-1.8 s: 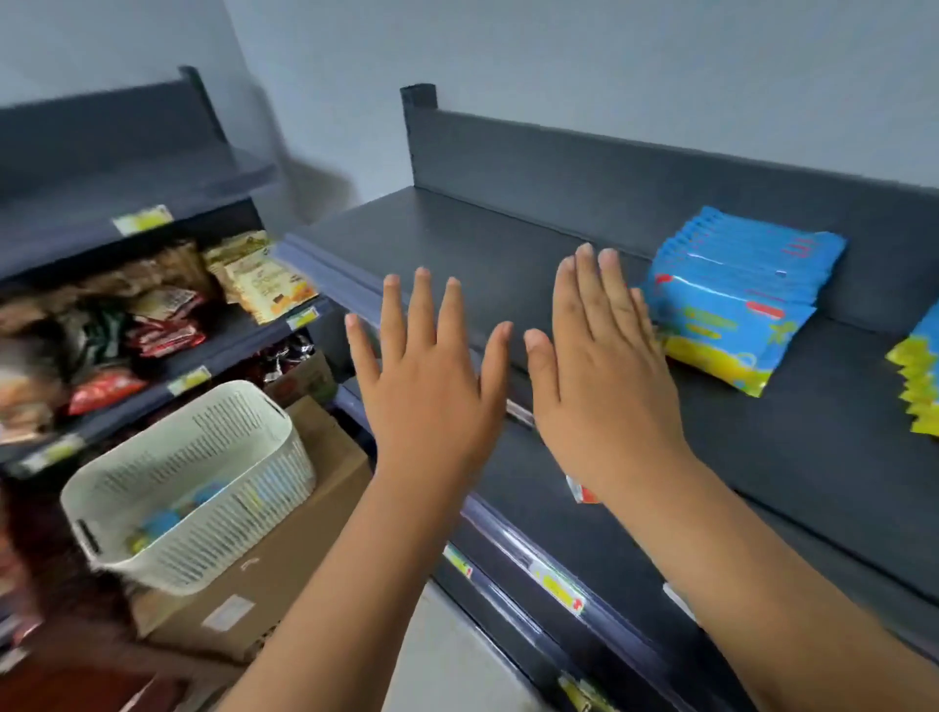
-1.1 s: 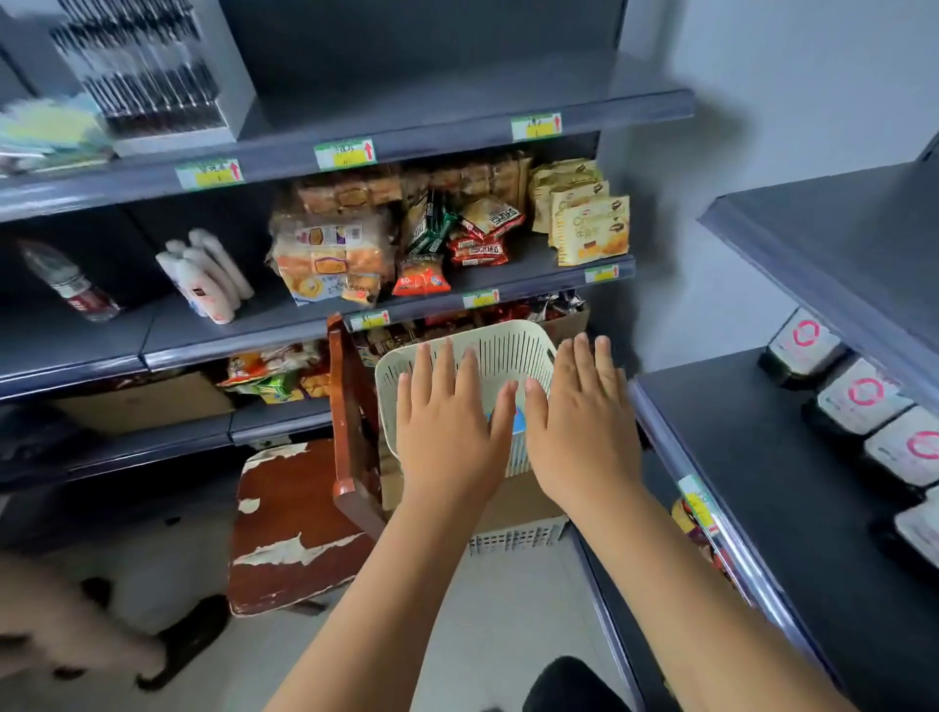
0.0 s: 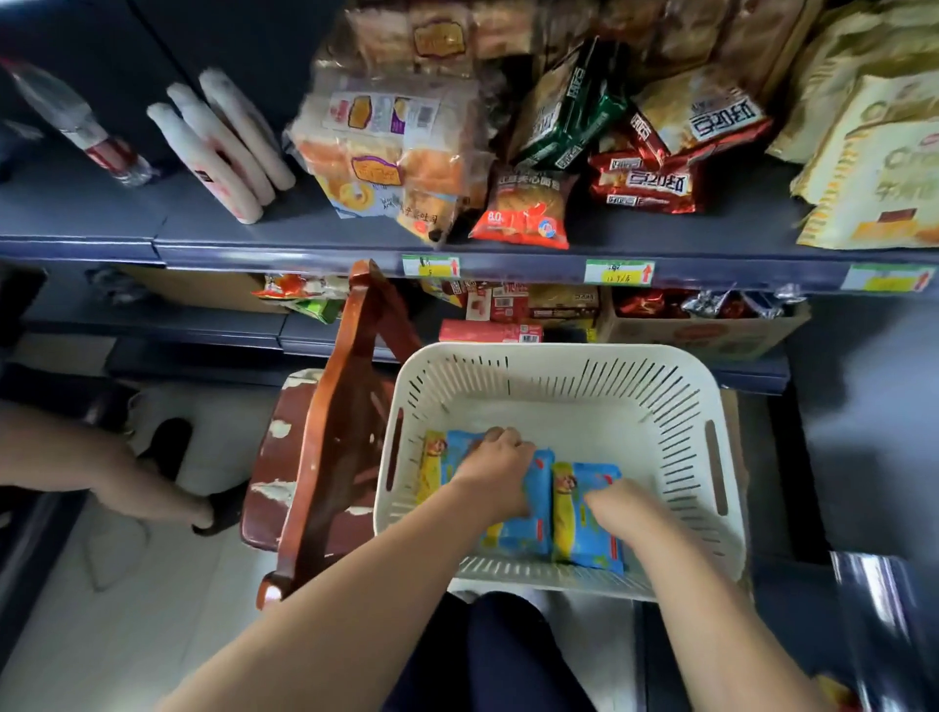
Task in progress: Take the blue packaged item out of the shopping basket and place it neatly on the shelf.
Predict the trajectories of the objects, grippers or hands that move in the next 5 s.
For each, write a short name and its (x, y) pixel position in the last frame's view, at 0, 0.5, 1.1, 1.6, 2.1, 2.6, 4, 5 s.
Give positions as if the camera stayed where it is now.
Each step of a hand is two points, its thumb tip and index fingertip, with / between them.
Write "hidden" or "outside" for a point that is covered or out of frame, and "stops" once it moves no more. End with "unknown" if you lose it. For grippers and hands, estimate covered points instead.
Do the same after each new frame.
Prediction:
blue and yellow wipes pack: (519, 506) (519, 504) (522, 361) hidden hidden hidden hidden hidden
blue and yellow wipes pack: (587, 514) (592, 510) (675, 360) hidden hidden hidden hidden hidden
left hand: (528, 508)/(525, 456) (525, 483)/(517, 454) (508, 339)/(499, 329) unknown
right hand: (599, 502)/(603, 500) (607, 528)/(597, 512) (750, 444)/(759, 318) unknown

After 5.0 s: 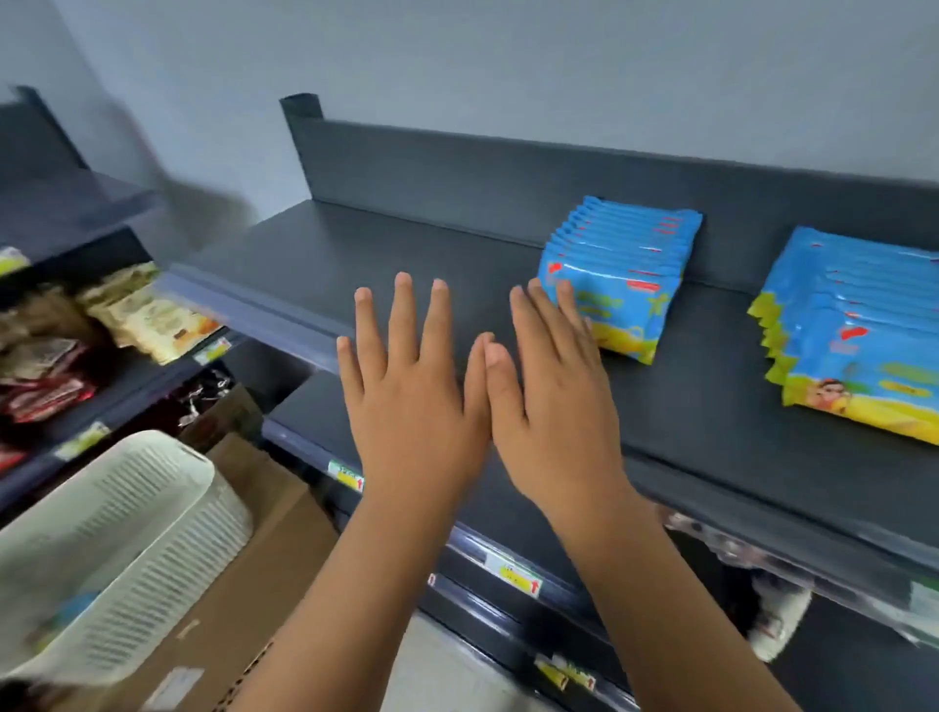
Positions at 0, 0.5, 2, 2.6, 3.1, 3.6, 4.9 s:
blue and yellow wipes pack: hidden hidden (130, 595) (9, 535) outside (156, 339) outside
blue and yellow wipes pack: hidden hidden (194, 566) (81, 482) (43, 366) (192, 284) outside
left hand: (479, 344)/(435, 291) (67, 453)/(21, 426) (113, 597)/(109, 581) outside outside (134, 333)/(135, 322) outside
right hand: (501, 343)/(523, 298) (72, 434)/(117, 378) (181, 559)/(203, 548) (85, 470)/(82, 466) (59, 355)/(53, 354) (225, 295)/(204, 269) outside

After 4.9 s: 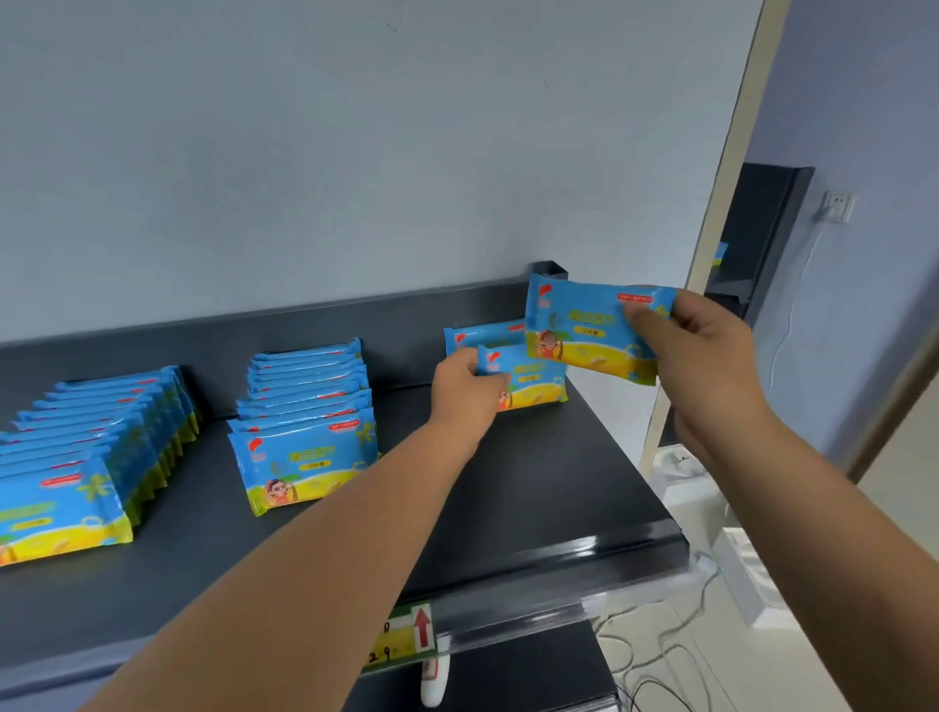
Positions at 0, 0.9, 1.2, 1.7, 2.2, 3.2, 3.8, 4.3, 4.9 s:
blue and yellow wipes pack: (599, 330) (522, 357) (510, 359) (510, 358) (522, 350) stops
left hand: (505, 379)/(498, 371) (455, 375)/(453, 366) (478, 366)/(464, 360) (476, 361)/(459, 372) (495, 309)/(457, 277) outside unknown
right hand: (635, 300)/(628, 295) (551, 336)/(549, 326) (536, 336)/(547, 319) (530, 333)/(550, 317) (522, 297)/(549, 280) outside unknown

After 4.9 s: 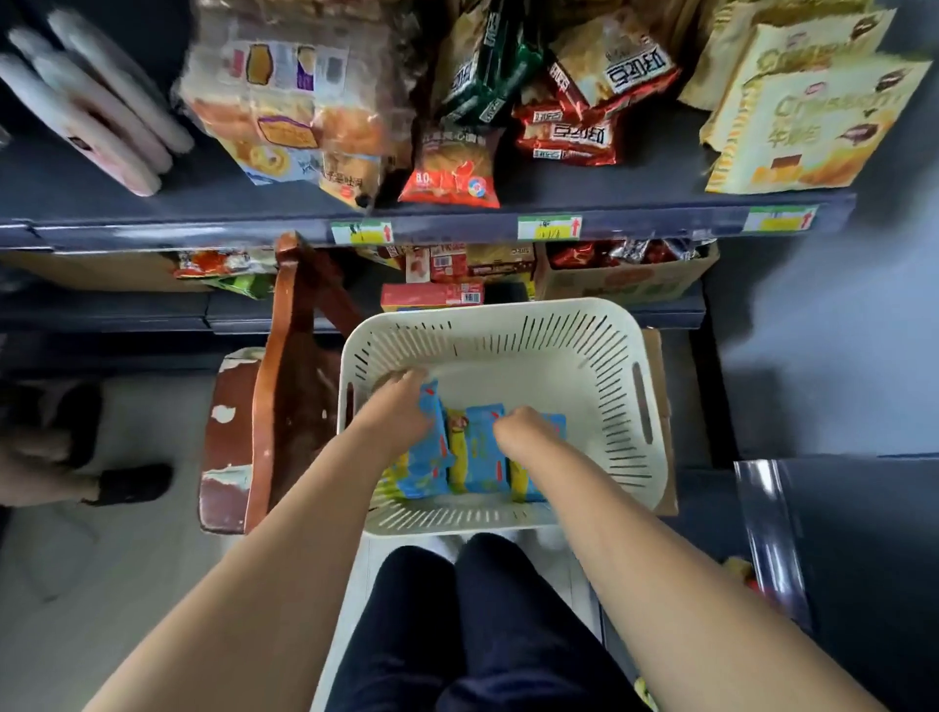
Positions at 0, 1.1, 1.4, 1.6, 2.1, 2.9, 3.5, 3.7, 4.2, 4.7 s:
blue and yellow wipes pack: (420, 442) (401, 324) (396, 228) (421, 288) outside hidden hidden hidden hidden hidden
blue and yellow wipes pack: (537, 457) (522, 355) (625, 287) (687, 341) outside hidden hidden hidden hidden hidden
left hand: (425, 422)/(419, 372) (372, 321)/(365, 311) (342, 227)/(336, 214) (356, 274)/(362, 262) outside unknown
right hand: (501, 423)/(501, 439) (568, 370)/(560, 356) (758, 298)/(752, 270) (906, 391)/(885, 368) outside unknown

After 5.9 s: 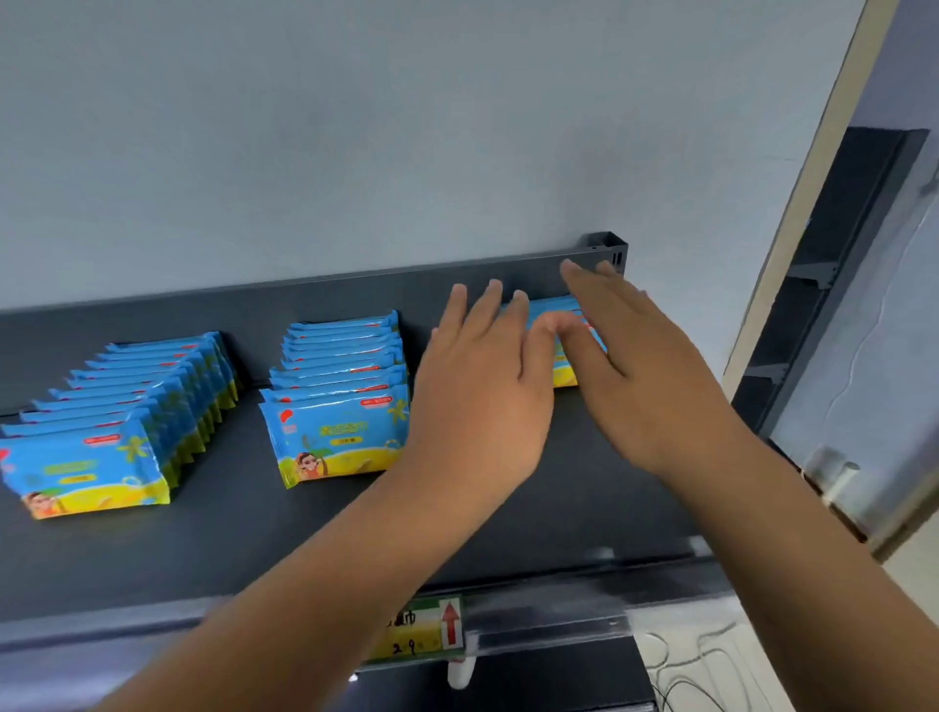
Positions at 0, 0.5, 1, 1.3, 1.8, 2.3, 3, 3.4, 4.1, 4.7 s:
left hand: (543, 308)/(516, 280) (125, 523)/(71, 473) outside unknown
right hand: (567, 313)/(568, 265) (162, 510)/(183, 429) outside unknown

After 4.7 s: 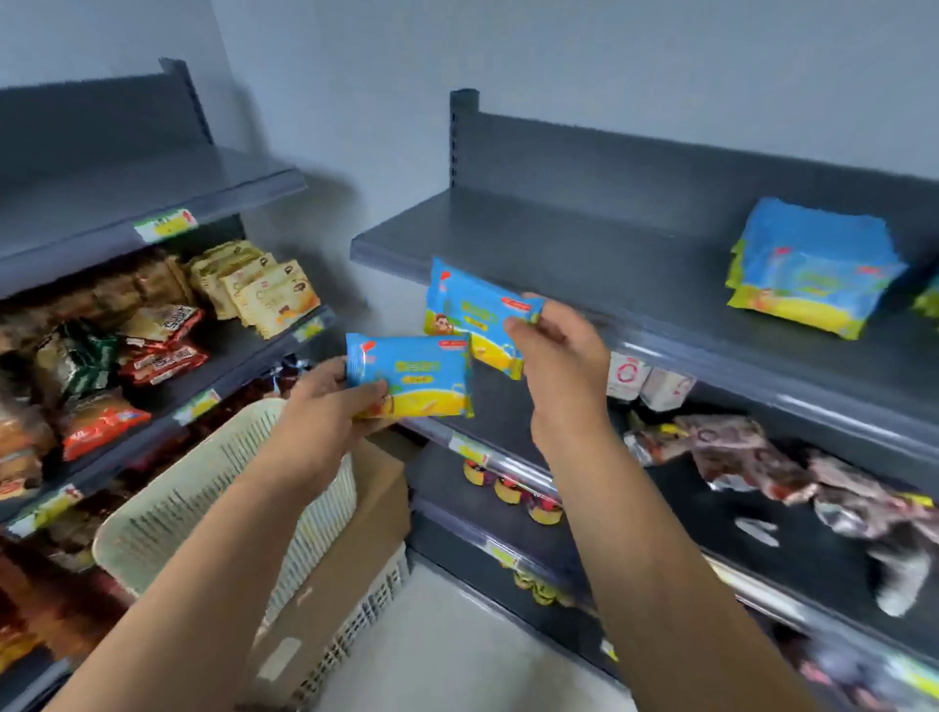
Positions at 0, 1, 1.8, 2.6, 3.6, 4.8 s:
blue and yellow wipes pack: (411, 376) outside outside hidden hidden hidden
blue and yellow wipes pack: (481, 317) outside outside outside outside hidden
left hand: (383, 394)/(386, 374) outside outside outside outside (393, 487)/(321, 463)
right hand: (510, 326)/(515, 311) outside outside outside outside (425, 472)/(404, 404)

